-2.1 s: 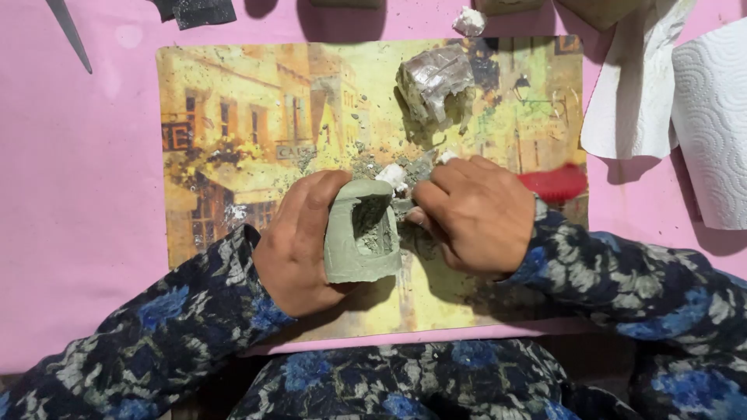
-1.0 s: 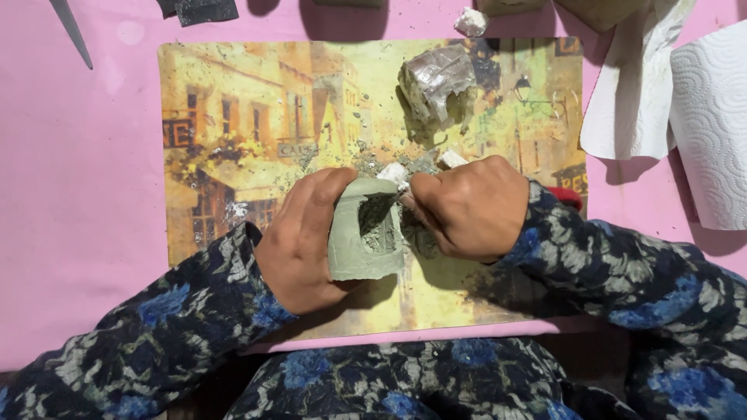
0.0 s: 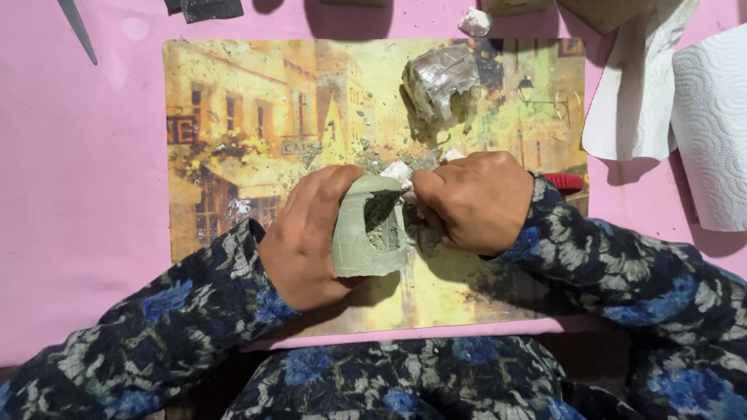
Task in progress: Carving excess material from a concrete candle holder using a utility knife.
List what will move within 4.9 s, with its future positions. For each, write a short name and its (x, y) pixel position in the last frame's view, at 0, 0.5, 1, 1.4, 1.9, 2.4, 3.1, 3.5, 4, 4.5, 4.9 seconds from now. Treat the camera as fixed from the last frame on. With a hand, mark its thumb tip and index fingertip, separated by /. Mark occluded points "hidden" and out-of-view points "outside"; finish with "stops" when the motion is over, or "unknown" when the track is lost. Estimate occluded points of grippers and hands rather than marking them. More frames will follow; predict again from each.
red utility knife: (556, 182) (563, 192) (549, 193) (534, 172) (535, 181) (535, 177) (532, 161) (544, 168) (553, 194) (573, 204) (410, 195)
right hand: (421, 207)/(439, 195) (418, 202)/(443, 201) (425, 230)/(444, 216) (414, 219)/(432, 201) (415, 237)/(434, 220) (419, 231)/(436, 216) (412, 215)/(428, 198) (412, 213)/(434, 194) (420, 204)/(438, 196) (424, 201)/(445, 195) (411, 198)/(436, 203)

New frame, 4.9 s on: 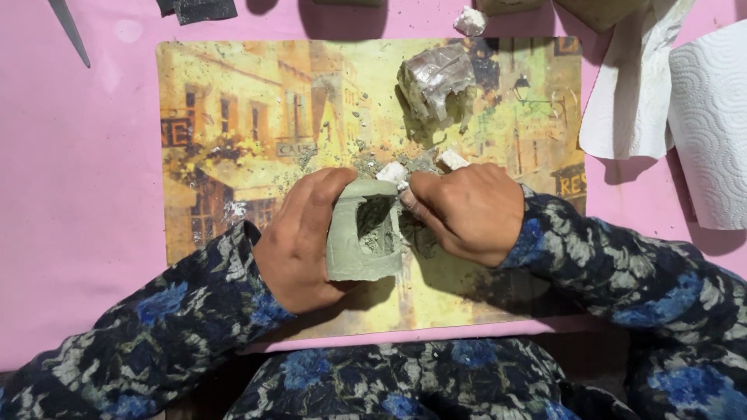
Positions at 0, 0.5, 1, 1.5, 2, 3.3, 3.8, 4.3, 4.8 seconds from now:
gray-green concrete candle holder: (363, 231) (354, 233) (344, 225) (349, 239) (354, 239) stops
red utility knife: (405, 196) hidden hidden hidden (393, 218) (387, 232) (396, 233) stops
left hand: (381, 265)/(351, 171) (371, 276)/(359, 175) (352, 279)/(347, 167) (363, 309)/(361, 182) (369, 294)/(366, 183) (372, 273)/(369, 187) stops
right hand: (406, 199)/(431, 204) (418, 204)/(438, 218) (423, 203)/(446, 212) (425, 206)/(451, 213) (403, 222)/(428, 232) (390, 239)/(413, 256) (399, 243)/(425, 260) stops

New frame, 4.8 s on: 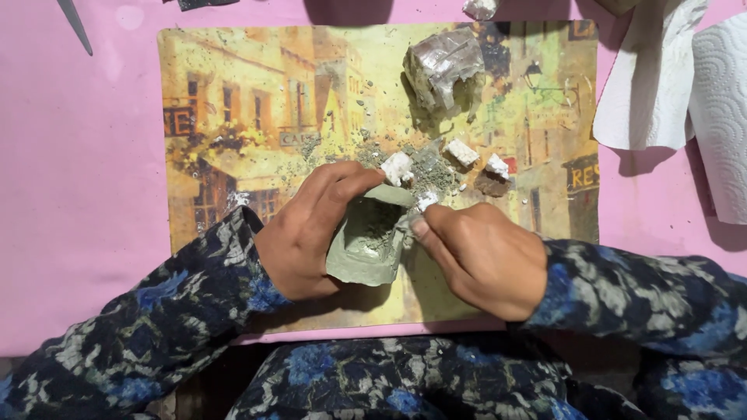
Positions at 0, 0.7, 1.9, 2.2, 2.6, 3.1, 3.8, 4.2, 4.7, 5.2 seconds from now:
gray-green concrete candle holder: (369, 234) (370, 236) (372, 240) (373, 238) (372, 239) (373, 241) (374, 243) (358, 214) stops
red utility knife: (409, 219) (567, 353) (579, 352) (583, 353) (585, 351) (593, 361) (595, 363) (573, 347) (555, 339) (553, 348)
left hand: (381, 264)/(379, 177) (383, 263)/(382, 178) (385, 262)/(381, 180) (385, 259)/(381, 180) (388, 268)/(384, 180) (384, 263)/(385, 180) (386, 265)/(389, 182) (374, 251)/(363, 151) (378, 246)/(368, 153) (375, 259)/(369, 156)
right hand: (414, 229)/(437, 247) (413, 225)/(440, 246) (417, 233)/(443, 251) (417, 232)/(444, 252) (417, 225)/(440, 244) (417, 238)/(444, 257) (414, 243)/(440, 260) (421, 217)/(453, 243) (402, 209)/(431, 234) (403, 216)/(429, 238)

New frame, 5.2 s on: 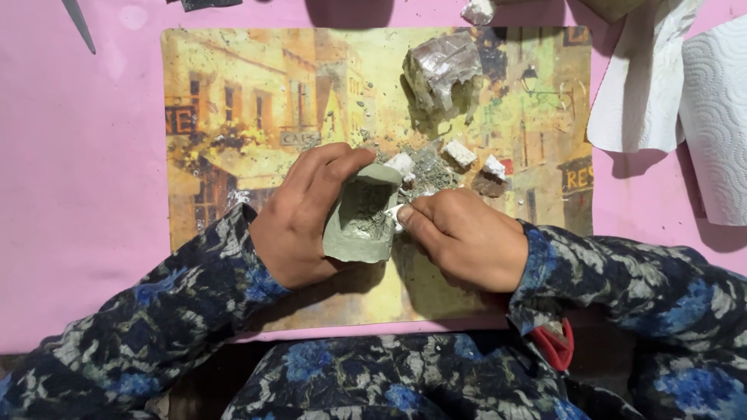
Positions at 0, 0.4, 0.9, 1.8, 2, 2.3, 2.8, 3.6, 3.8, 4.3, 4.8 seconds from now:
red utility knife: (551, 343) (565, 335) (552, 340) (587, 323) (584, 317) (566, 306) (543, 317) (543, 326) (546, 333) (537, 319) (540, 327)
right hand: (402, 214)/(428, 237) (405, 212)/(437, 235) (398, 214)/(427, 237) (421, 223)/(443, 245) (420, 215)/(439, 245) (418, 206)/(442, 237) (404, 211)/(431, 246) (393, 223)/(431, 261) (389, 230)/(422, 263) (398, 210)/(427, 243) (398, 220)/(424, 257)

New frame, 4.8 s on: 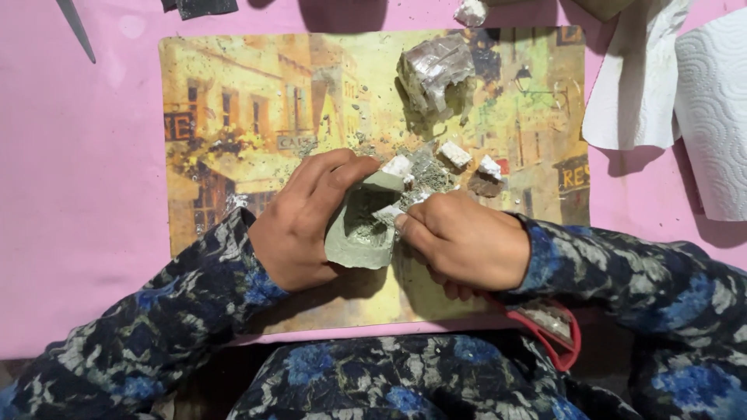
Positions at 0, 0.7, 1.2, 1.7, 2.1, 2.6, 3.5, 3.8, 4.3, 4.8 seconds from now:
red utility knife: (539, 327) (554, 342) (544, 334) (550, 332) (536, 331) (527, 327) (547, 332) (565, 346) (550, 329) (567, 344)
left hand: (374, 248)/(374, 162) (375, 249)/(374, 163) (372, 250)/(371, 160) (374, 256)/(370, 160) (375, 254)/(374, 162) (374, 260)/(372, 163) (377, 258)/(371, 162) (375, 257)/(374, 166) (379, 258)/(377, 167) (375, 268)/(377, 169)
right hand: (397, 221)/(423, 258) (399, 229)/(435, 270) (389, 231)/(423, 271) (397, 233)/(433, 262) (388, 220)/(423, 257) (389, 220)/(418, 256) (402, 221)/(429, 254) (409, 238)/(442, 265) (407, 218)/(439, 244) (412, 234)/(446, 257)

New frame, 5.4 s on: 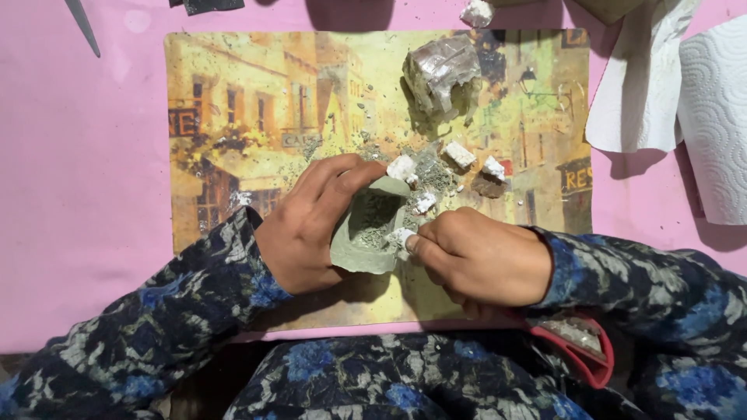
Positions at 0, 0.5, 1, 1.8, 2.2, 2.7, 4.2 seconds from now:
red utility knife: (570, 346) (556, 351) (557, 333) (558, 335) (560, 340) (571, 350) (570, 345)
right hand: (402, 243)/(436, 271) (395, 239)/(426, 273) (412, 216)/(443, 239) (411, 217)/(442, 242) (409, 216)/(442, 243) (409, 249)/(441, 269) (409, 243)/(443, 263)

